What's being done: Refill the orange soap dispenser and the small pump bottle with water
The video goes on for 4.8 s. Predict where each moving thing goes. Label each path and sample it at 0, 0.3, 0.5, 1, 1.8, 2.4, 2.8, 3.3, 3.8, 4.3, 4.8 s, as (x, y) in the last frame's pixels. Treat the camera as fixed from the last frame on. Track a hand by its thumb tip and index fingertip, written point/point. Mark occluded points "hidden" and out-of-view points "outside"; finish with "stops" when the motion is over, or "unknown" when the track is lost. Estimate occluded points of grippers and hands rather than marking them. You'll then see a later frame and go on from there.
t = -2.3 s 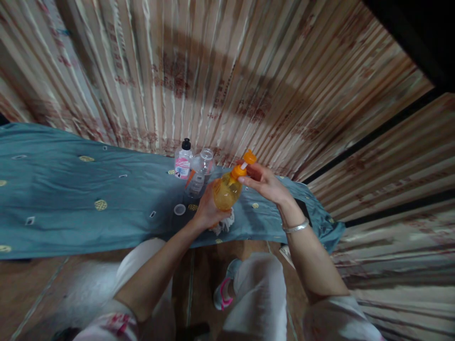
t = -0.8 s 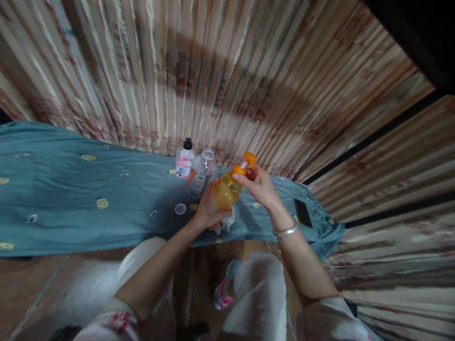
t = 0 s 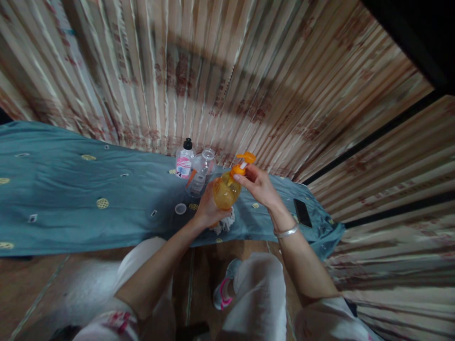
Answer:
orange soap dispenser with pump: (228, 189) (228, 189) (228, 189) (228, 189) (227, 188) (227, 189) (229, 188) (234, 189) (238, 186) stops
right hand: (231, 176)/(232, 173) (228, 177)/(232, 169) (230, 176)/(232, 172) (226, 174)/(233, 172) (227, 175)/(230, 169) (224, 176)/(231, 170) (215, 199)/(228, 173) (222, 195)/(232, 182) (232, 189)/(239, 173) (242, 179)/(242, 163) (234, 191)/(243, 173)

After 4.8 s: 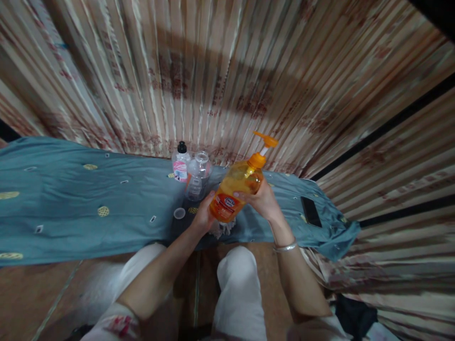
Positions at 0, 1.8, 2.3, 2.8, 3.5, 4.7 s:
orange soap dispenser with pump: (237, 188) (242, 166) stops
left hand: (218, 188)/(226, 191) (231, 162)/(234, 163) unknown
right hand: (231, 194)/(241, 174) (240, 173)/(237, 158) (240, 175)/(240, 160) (244, 174)/(248, 163) (229, 189)/(228, 184) (225, 214)/(223, 207)

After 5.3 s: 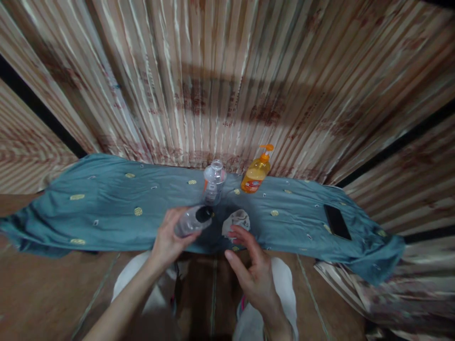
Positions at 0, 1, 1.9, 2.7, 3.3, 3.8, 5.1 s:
small clear bottle with pink label: (189, 222) (205, 297) (202, 279) (205, 269) (206, 265) (195, 258) (191, 218)
black bottle cap: (205, 214) (231, 294) (224, 275) (224, 261) (230, 235) (208, 220) hidden
clear water bottle with orange label: (214, 183) (214, 183) (214, 183) (214, 183) (214, 183) (214, 183) (233, 178)
left hand: (195, 227)/(188, 210) (209, 307)/(212, 279) (208, 289)/(208, 265) (208, 281)/(210, 257) (203, 276)/(205, 254) (200, 267)/(194, 247) (201, 225)/(185, 208)
right hand: (226, 251)/(230, 230) (221, 291)/(226, 283) (220, 276)/(219, 267) (219, 271)/(217, 249) (227, 242)/(222, 234) (206, 224)/(206, 219) (225, 177)/(235, 173)

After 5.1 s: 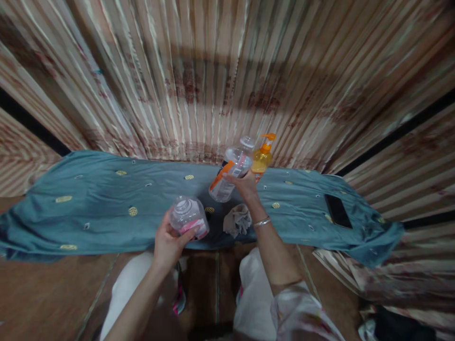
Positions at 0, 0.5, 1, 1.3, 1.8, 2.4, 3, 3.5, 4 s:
small clear bottle with pink label: (189, 218) (225, 192) (240, 200) (242, 201) (247, 200) (250, 201) (253, 203) stops
clear water bottle with orange label: (232, 171) (284, 191) (285, 205) (283, 208) (282, 204) (289, 203) (294, 202) stops
left hand: (200, 224)/(182, 206) (234, 194)/(220, 183) (247, 206)/(237, 192) (249, 211)/(240, 194) (250, 213)/(245, 196) (252, 214)/(249, 196) (253, 214)/(250, 196) stops
right hand: (223, 171)/(234, 166) (268, 194)/(278, 190) (271, 213)/(283, 198) (271, 221)/(282, 198) (279, 220)/(286, 193) (292, 216)/(294, 192) (302, 215)/(301, 191) (305, 215)/(304, 192) (305, 216)/(306, 193)

